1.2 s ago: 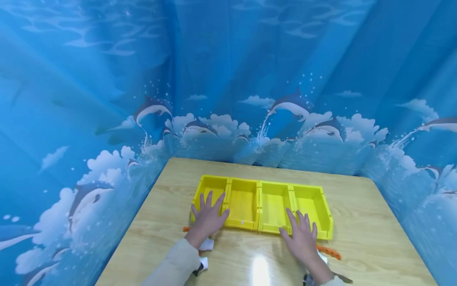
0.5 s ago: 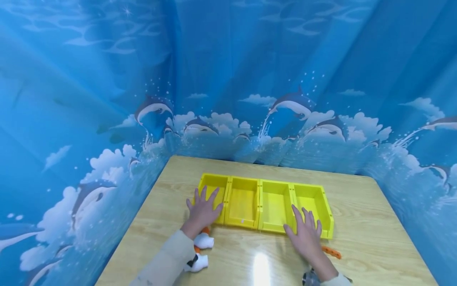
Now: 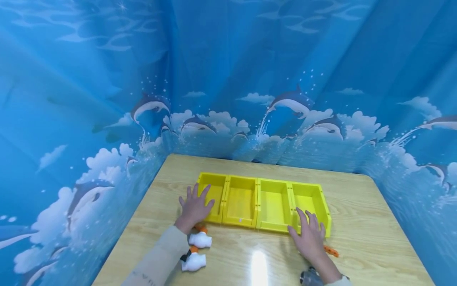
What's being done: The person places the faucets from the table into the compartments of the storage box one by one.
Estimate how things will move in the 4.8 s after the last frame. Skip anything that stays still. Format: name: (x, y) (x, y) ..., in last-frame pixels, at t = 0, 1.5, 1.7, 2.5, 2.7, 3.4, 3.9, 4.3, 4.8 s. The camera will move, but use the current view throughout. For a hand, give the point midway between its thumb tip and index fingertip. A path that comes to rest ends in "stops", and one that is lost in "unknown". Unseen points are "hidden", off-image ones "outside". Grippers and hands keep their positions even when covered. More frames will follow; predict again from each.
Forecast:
white plastic faucet valve with orange handle: (329, 251) (329, 251) (329, 251) (329, 251) (329, 251) (329, 251) (311, 244) stops
left hand: (210, 193) (195, 184) stops
right hand: (292, 218) (306, 227) (308, 228) (315, 236) (317, 239) (311, 242) (305, 246) (306, 249) (307, 250)

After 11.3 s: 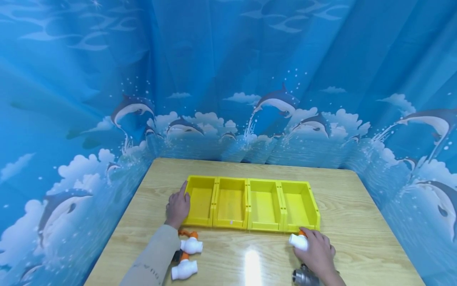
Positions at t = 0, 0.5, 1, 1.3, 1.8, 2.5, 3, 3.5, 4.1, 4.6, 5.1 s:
white plastic faucet valve with orange handle: (300, 241) (300, 240) (300, 239) (300, 239) (300, 238) (301, 237) (300, 236) (302, 234) (302, 233) stops
right hand: (298, 240) (298, 239) (297, 238) (297, 237) (297, 237) (299, 236) (297, 234) (299, 232) (299, 231) stops

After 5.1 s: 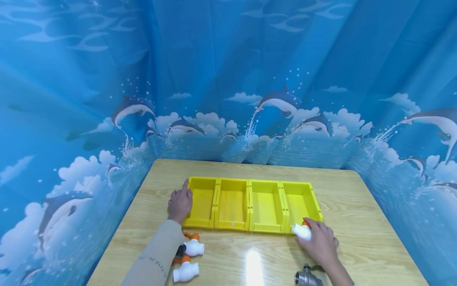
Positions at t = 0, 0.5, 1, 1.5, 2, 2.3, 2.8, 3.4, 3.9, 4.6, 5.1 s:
white plastic faucet valve with orange handle: (303, 231) (302, 231) (302, 230) (301, 229) (302, 227) (302, 227) (301, 226) (301, 226) (301, 225) (300, 221) (298, 217)
right hand: (300, 229) (298, 229) (299, 229) (298, 228) (298, 226) (298, 225) (298, 226) (297, 225) (298, 223) (296, 220) (294, 216)

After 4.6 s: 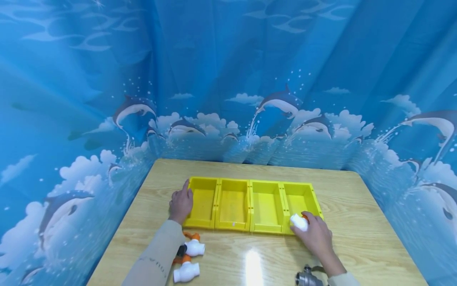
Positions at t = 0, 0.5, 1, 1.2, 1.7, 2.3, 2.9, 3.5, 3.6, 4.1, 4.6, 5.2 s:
white plastic faucet valve with orange handle: (301, 222) (298, 218) (297, 217) (297, 216) (297, 216) (297, 215) (298, 213) (298, 209) (298, 209) (297, 208) (298, 207) (297, 204)
right hand: (297, 220) (295, 217) (293, 216) (293, 215) (294, 215) (295, 214) (295, 213) (297, 209) (297, 209) (297, 207) stops

